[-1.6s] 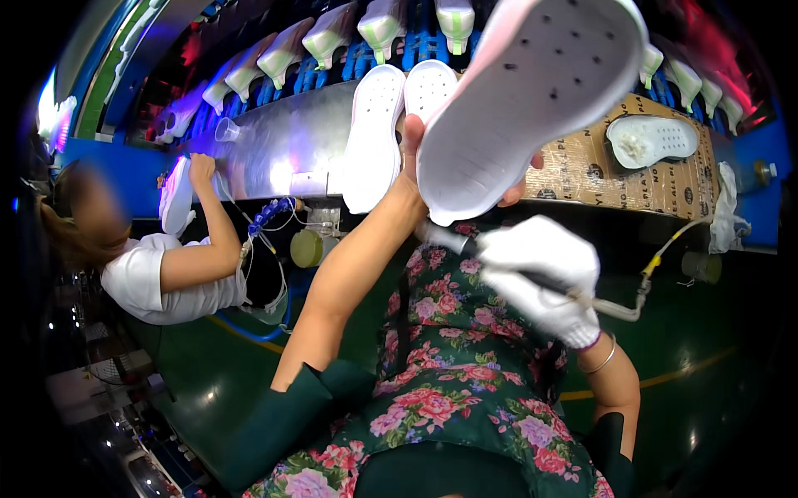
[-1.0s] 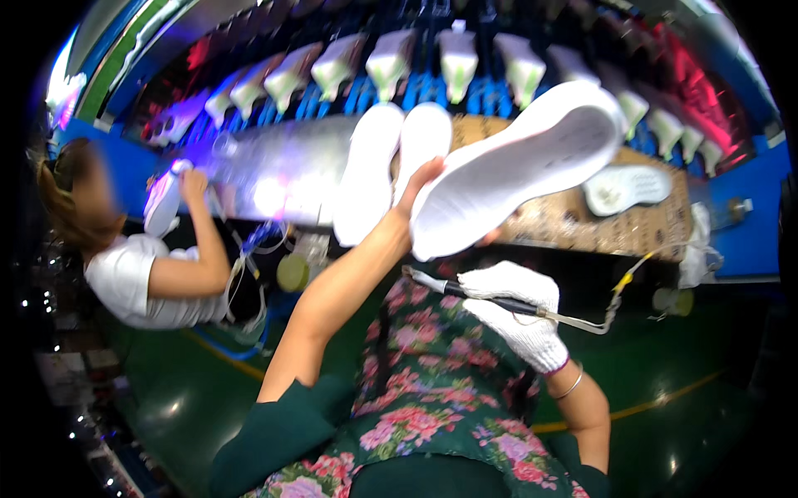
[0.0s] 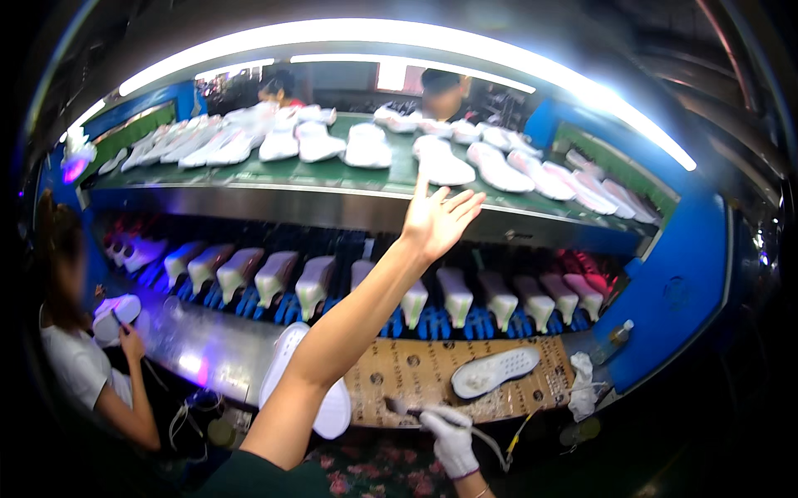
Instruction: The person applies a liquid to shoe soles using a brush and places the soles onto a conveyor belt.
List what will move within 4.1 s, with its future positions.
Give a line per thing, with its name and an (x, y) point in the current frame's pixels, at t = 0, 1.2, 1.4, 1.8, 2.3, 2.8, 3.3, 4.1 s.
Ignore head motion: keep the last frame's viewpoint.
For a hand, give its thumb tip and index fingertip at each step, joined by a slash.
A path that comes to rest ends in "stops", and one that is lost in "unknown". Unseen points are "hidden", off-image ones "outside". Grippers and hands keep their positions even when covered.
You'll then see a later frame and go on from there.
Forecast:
glue brush with feed tube: (421, 413) (420, 411) (379, 431) (374, 423) (346, 404) (332, 433) (335, 429) (338, 445)
white shoe sole: (367, 146) (327, 442) (364, 480) (362, 448) (357, 434) (335, 417) (316, 391) (328, 373)
left hand: (424, 167)/(453, 178) (301, 380)/(315, 380) (354, 428)/(380, 434) (328, 428)/(391, 441) (317, 420)/(372, 416) (295, 405)/(357, 403) (275, 384)/(354, 398) (284, 351)/(355, 361)
right hand: (426, 417)/(426, 408) (440, 418)/(436, 402) (399, 441)/(397, 423) (382, 435)/(385, 422) (360, 434)/(345, 414) (350, 444)/(344, 434) (344, 452)/(335, 442) (351, 456)/(345, 446)

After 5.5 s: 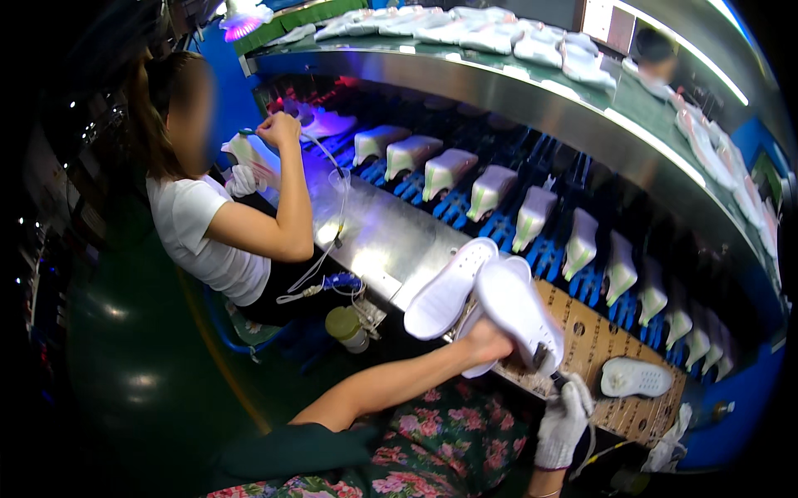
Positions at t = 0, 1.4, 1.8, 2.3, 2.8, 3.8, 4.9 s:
glue brush with feed tube: (557, 380) (523, 358) (516, 357) (483, 377) (491, 383) (490, 392) (602, 420)
white shoe sole: (521, 311) (496, 366) (493, 347) (499, 315) (510, 313) (561, 348) (626, 284)
left hand: (509, 297)/(538, 295) (456, 366)/(503, 372) (454, 343)/(504, 353) (451, 320)/(514, 334) (458, 303)/(523, 323) (519, 303)/(559, 342) (553, 271)/(642, 277)
right hand: (568, 386)/(571, 373) (514, 381)/(528, 367) (504, 383)/(516, 371) (481, 399)/(491, 386) (481, 406)/(487, 394) (482, 418)/(488, 406) (600, 429)/(609, 417)

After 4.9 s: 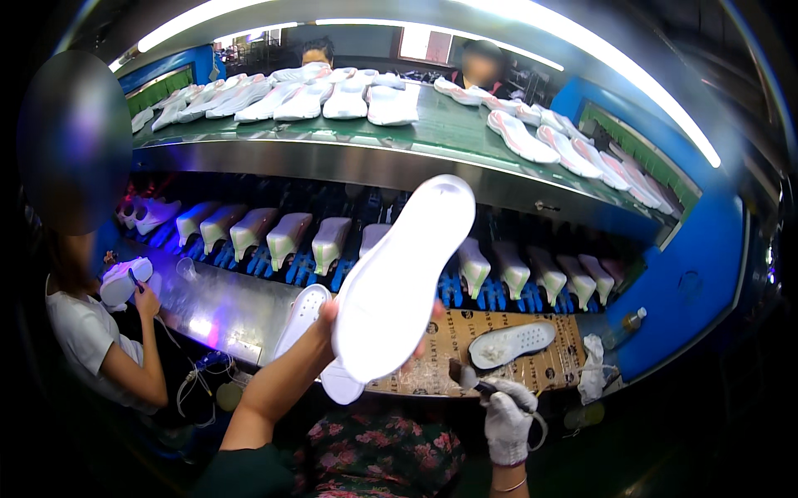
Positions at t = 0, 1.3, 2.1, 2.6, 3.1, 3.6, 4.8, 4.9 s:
glue brush with feed tube: (486, 388) (449, 363) (373, 400) (370, 361) (344, 386) (330, 405) (339, 417) (334, 426)
white shoe sole: (401, 280) (468, 119) hidden hidden hidden hidden hidden hidden
white shoe sole: (391, 105) (260, 186) (357, 438) (361, 404) (346, 394) (317, 365) (346, 340) (352, 344)
left hand: (325, 296)/(430, 266) (201, 224)/(188, 192) (318, 410)/(387, 430) (322, 387)/(382, 382) (303, 374)/(365, 371) (276, 353)/(351, 364) (299, 306)/(376, 327) (310, 305)/(384, 334)
right hand: (490, 397)/(491, 384) (460, 366)/(459, 357) (384, 414)/(384, 398) (375, 387)/(370, 372) (358, 412)/(348, 397) (344, 421)/(336, 409) (349, 434)/(340, 421) (351, 437)/(345, 424)

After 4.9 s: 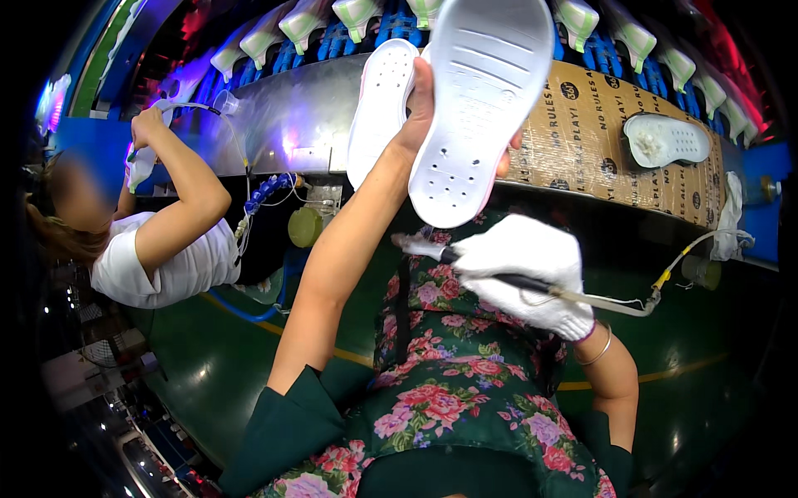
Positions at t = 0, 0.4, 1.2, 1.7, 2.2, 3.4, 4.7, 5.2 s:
glue brush with feed tube: (451, 255) (471, 234) (569, 168) (551, 180) (502, 155) (492, 186) (464, 254) (482, 227)
white shoe sole: (478, 110) (525, 146) (488, 136) (508, 179) (508, 184) (456, 112) (566, 123) (542, 107)
left hand: (397, 59)/(525, 95) (508, 88)/(544, 147) (433, 107)/(494, 101) (448, 196)/(533, 184) (456, 213)/(519, 188) (399, 144)/(493, 116) (445, 93)/(554, 127) (442, 88)/(534, 104)
right hand: (476, 271)/(470, 253) (488, 254)/(477, 240) (589, 175)/(586, 156) (562, 203)/(573, 180) (508, 205)/(511, 172) (504, 220)/(507, 196) (482, 278)/(477, 261) (498, 249)/(499, 227)

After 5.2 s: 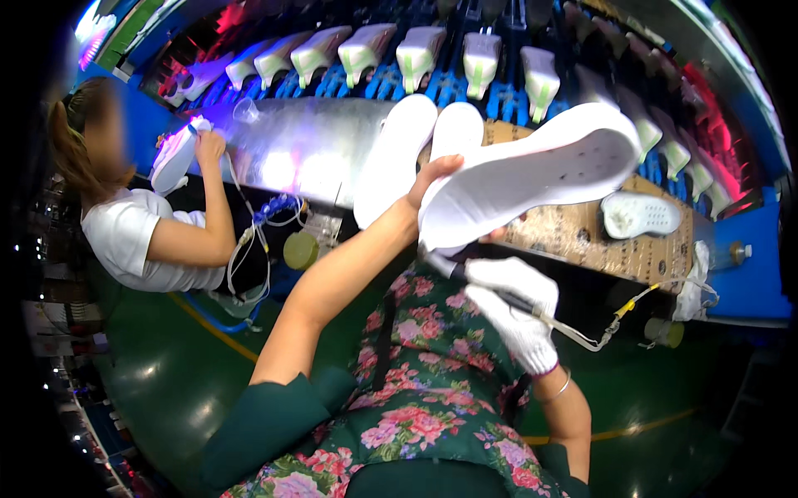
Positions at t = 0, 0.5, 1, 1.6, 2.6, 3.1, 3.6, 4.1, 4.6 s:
glue brush with feed tube: (464, 273) (543, 216) (565, 240) (530, 256) (518, 254) (514, 246) (535, 232) (608, 199) (533, 242)
white shoe sole: (530, 177) (502, 192) hidden outside outside stops
white shoe sole: hidden hidden hidden hidden outside outside outside (312, 63) (459, 310)
left hand: (451, 149)/(524, 174) (455, 180)/(511, 191) outside outside outside outside outside (221, 72)/(219, 46) (452, 253)/(488, 263)
right hand: (475, 294)/(479, 274) (540, 228)/(545, 216) (570, 253)/(576, 240) (545, 258)/(543, 250) (522, 256)/(521, 252) (525, 247)/(524, 244) (539, 236)/(536, 227) (623, 204)/(620, 187) (554, 247)/(554, 220)

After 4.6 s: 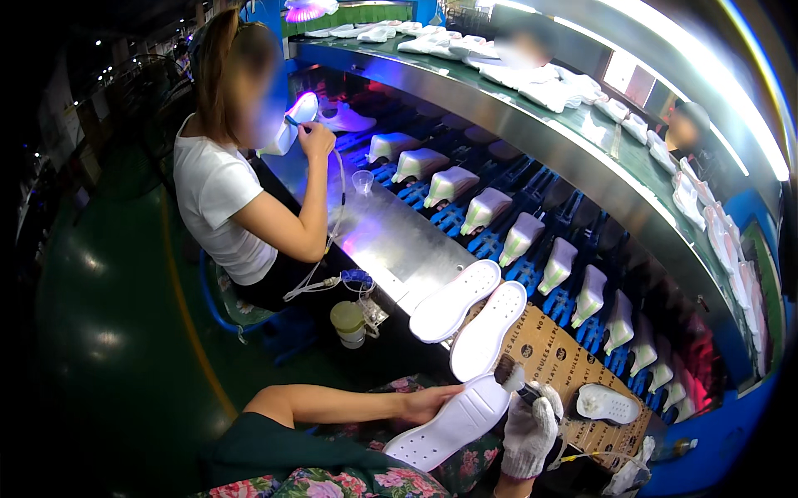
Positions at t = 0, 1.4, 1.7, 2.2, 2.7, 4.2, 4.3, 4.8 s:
glue brush with feed tube: (530, 395) (468, 380) (452, 387) (468, 380) (445, 398) (542, 407) (539, 405) (538, 393)
white shoe sole: (451, 423) (465, 367) (470, 349) (469, 320) (480, 321) (531, 324) (515, 336) (512, 376)
left hand: (465, 383)/(482, 401) (423, 330)/(483, 352) (428, 316)/(491, 355) (423, 296)/(489, 342) (440, 281)/(507, 314) (524, 313)/(544, 321) (502, 311)/(527, 315) (477, 381)/(517, 388)
right hand: (543, 402)/(549, 386) (466, 403)/(475, 391) (453, 409)/(458, 396) (460, 402)/(469, 390) (446, 415)/(454, 406) (548, 415)/(554, 404) (545, 412)/(548, 403) (538, 407)/(550, 395)

